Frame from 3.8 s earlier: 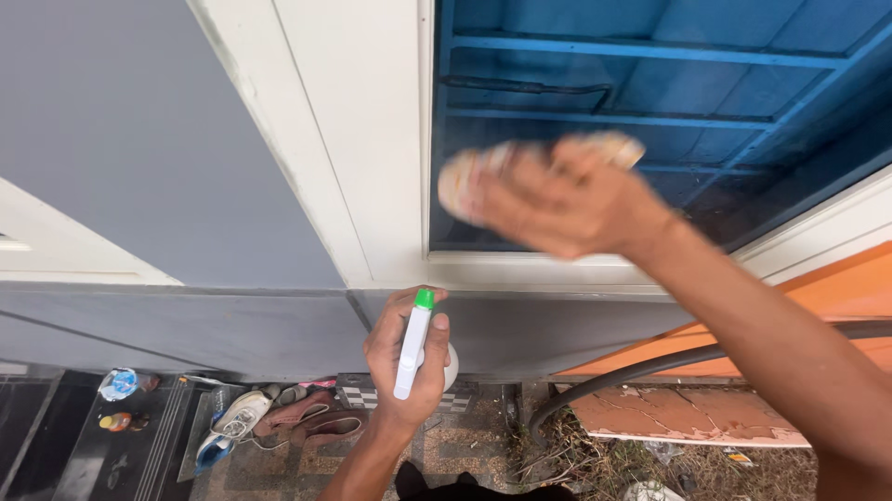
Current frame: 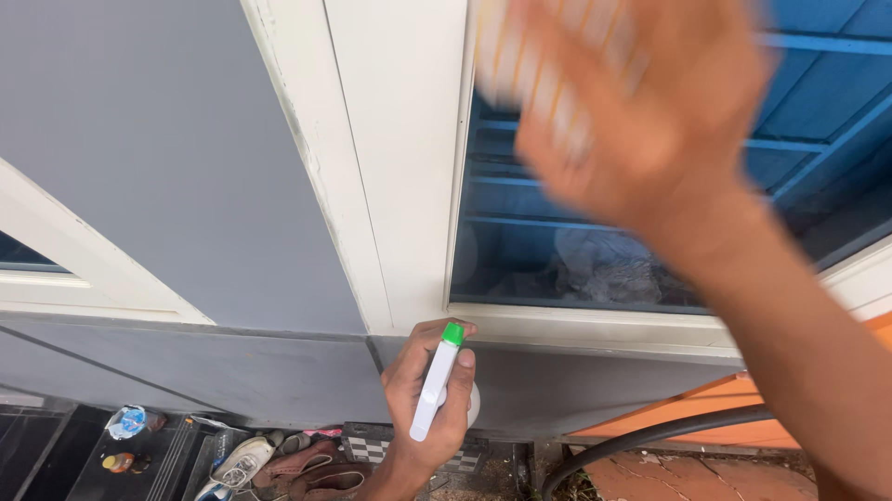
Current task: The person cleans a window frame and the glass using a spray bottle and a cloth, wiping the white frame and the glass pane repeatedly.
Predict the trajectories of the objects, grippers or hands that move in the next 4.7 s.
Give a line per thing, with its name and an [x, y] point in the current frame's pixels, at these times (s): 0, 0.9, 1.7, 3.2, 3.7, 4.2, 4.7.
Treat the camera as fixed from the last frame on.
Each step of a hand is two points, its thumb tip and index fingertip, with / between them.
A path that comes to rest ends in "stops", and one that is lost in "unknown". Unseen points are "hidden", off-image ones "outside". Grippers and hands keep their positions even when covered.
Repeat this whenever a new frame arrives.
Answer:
white spray bottle with green nozzle: [438, 385] [438, 386] [447, 380] [476, 369] [485, 366] [493, 360] [496, 358]
cream cloth with orange checks: [551, 63] [562, 35] hidden [817, 107] [863, 95] [822, 165] [584, 170]
left hand: [466, 350]/[465, 334] [469, 347]/[467, 331] [476, 343]/[479, 328] [506, 339]/[506, 324] [516, 336]/[518, 323] [524, 334]/[524, 320] [528, 333]/[530, 318]
right hand: [549, 159]/[534, 109] [579, 63]/[590, 10] unknown

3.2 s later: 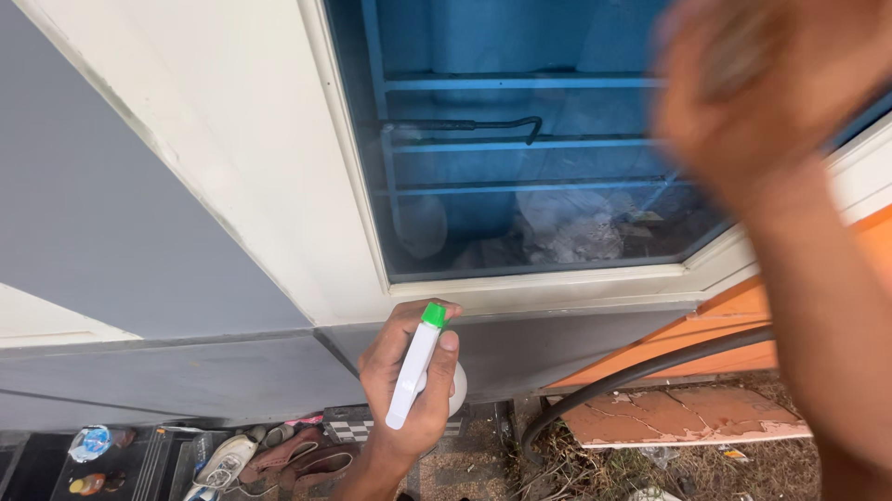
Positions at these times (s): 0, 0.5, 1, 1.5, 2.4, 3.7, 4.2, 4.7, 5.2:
white spray bottle with green nozzle: [420, 370] [430, 365] [438, 357] [442, 354] [503, 312] [509, 303] [516, 309] [540, 319] [552, 322]
cream cloth with orange checks: [739, 49] [786, 31] [750, 112] [506, 142] [696, 212] [695, 128] [728, 202] [720, 225] [706, 241]
left hand: [449, 334]/[448, 317] [459, 329]/[461, 314] [468, 325]/[468, 309] [473, 322]/[474, 305] [540, 283]/[539, 269] [546, 276]/[542, 264] [549, 285]/[546, 270] [576, 296]/[573, 284] [587, 298]/[584, 286]
right hand: [550, 105]/[542, 71] [681, 50]/[701, 25] [692, 157]/[760, 128] [486, 169]/[457, 161] [634, 216]/[706, 196] [643, 162]/[705, 128] [683, 219]/[748, 201] [677, 225]/[735, 204] [649, 242]/[687, 224]

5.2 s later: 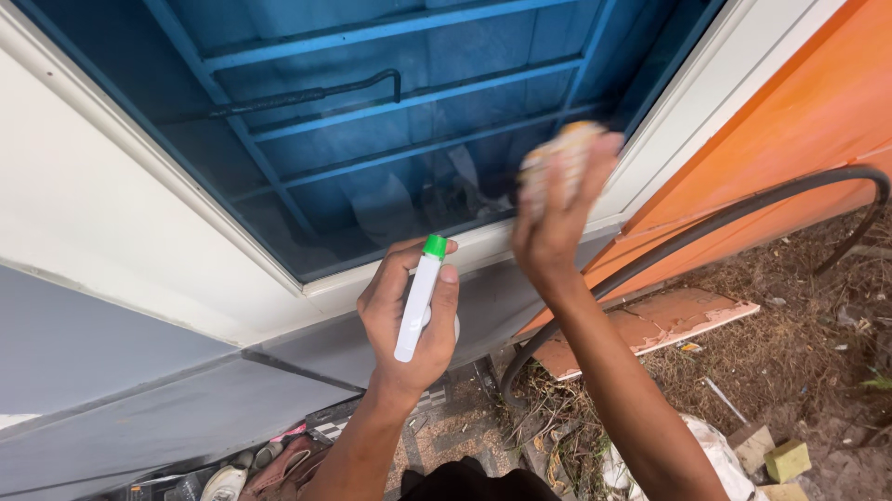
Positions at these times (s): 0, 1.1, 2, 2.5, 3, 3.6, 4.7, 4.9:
white spray bottle with green nozzle: [421, 301] [427, 306] [411, 303] [392, 311] [380, 322] [438, 309] [450, 320] [444, 320]
cream cloth with orange checks: [560, 170] [553, 116] outside hidden hidden hidden [546, 130] [556, 170]
left hand: [450, 265]/[444, 254] [455, 269]/[449, 256] [440, 265]/[436, 250] [418, 271]/[415, 257] [408, 282]/[405, 265] [467, 274]/[465, 257] [479, 289]/[480, 273] [472, 288]/[473, 273]
right hand: [515, 185]/[532, 158] [511, 151]/[521, 103] outside unknown

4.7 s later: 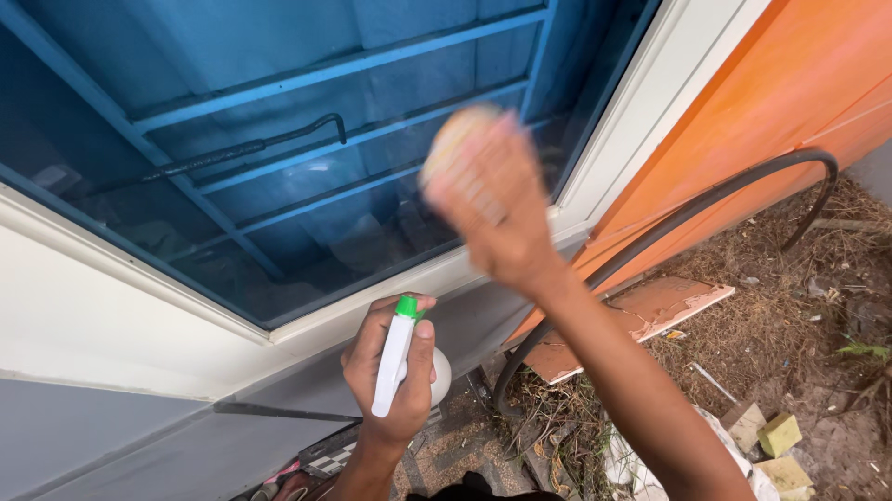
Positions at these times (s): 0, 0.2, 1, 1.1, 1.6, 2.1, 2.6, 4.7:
white spray bottle with green nozzle: [399, 359] [392, 360] [366, 380] [366, 379] [361, 379] [356, 391] [335, 415] [561, 343]
cream cloth with orange checks: [471, 160] [491, 195] [485, 179] [451, 225] [407, 244] [405, 261] [352, 289] hidden
left hand: [425, 324]/[424, 307] [418, 324]/[417, 309] [389, 339]/[388, 322] [389, 338]/[388, 321] [386, 339]/[383, 323] [376, 350]/[372, 337] [352, 373]/[350, 356] [585, 311]/[585, 292]
right hand: [452, 209]/[439, 196] [479, 211]/[459, 195] [440, 226]/[442, 193] [435, 246]/[410, 235] [399, 265]/[399, 256] [395, 288]/[374, 281] [329, 332]/[318, 313] outside

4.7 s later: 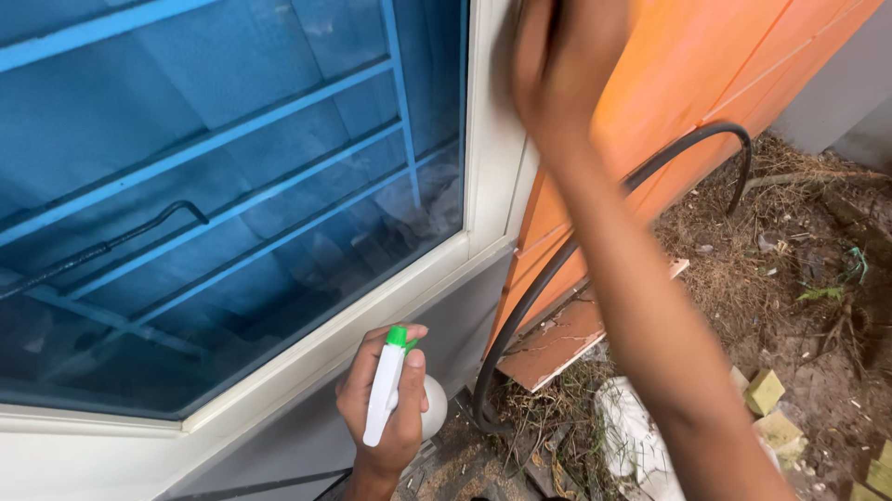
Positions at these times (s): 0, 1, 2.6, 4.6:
white spray bottle with green nozzle: [393, 390] [403, 332] [321, 353] [328, 362]
left hand: [414, 352]/[415, 332] [429, 291]/[428, 272] [343, 313]/[340, 302] [349, 320]/[348, 304]
right hand: [535, 16]/outside outside unknown

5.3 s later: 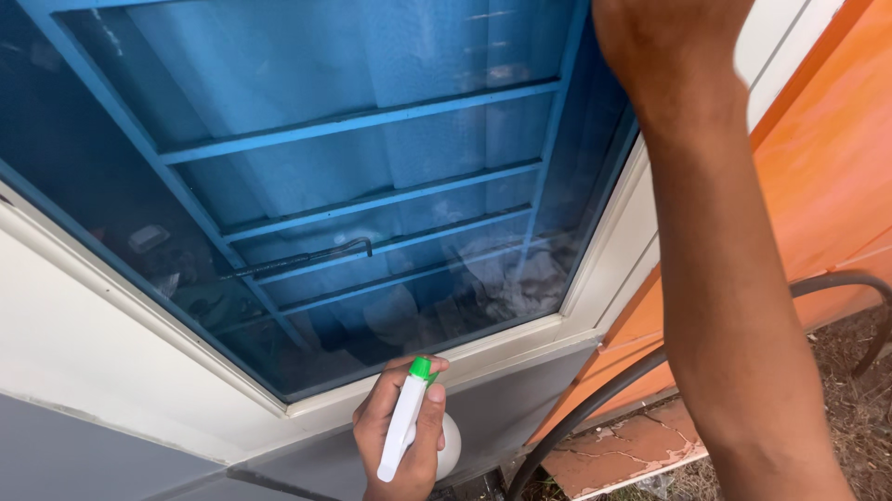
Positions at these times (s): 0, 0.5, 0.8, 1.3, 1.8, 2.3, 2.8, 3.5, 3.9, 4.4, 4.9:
white spray bottle with green nozzle: [410, 423] [404, 428] [393, 425] [375, 432] outside outside [190, 458] [196, 419] [202, 402] [222, 399] [242, 407]
cream cloth with orange checks: hidden [555, 198] [549, 205] [540, 215] [529, 231] [574, 166] [358, 167] [476, 92] [392, 191] [367, 228] [386, 249]
left hand: [435, 386]/[437, 373] [432, 391]/[434, 379] [420, 389]/[422, 377] [409, 378]/[400, 361] [293, 443]/[280, 436] outside/[207, 478] [221, 387]/[195, 350] [220, 368]/[226, 342] [234, 356]/[232, 332] [253, 354]/[254, 326] [267, 362]/[269, 334]

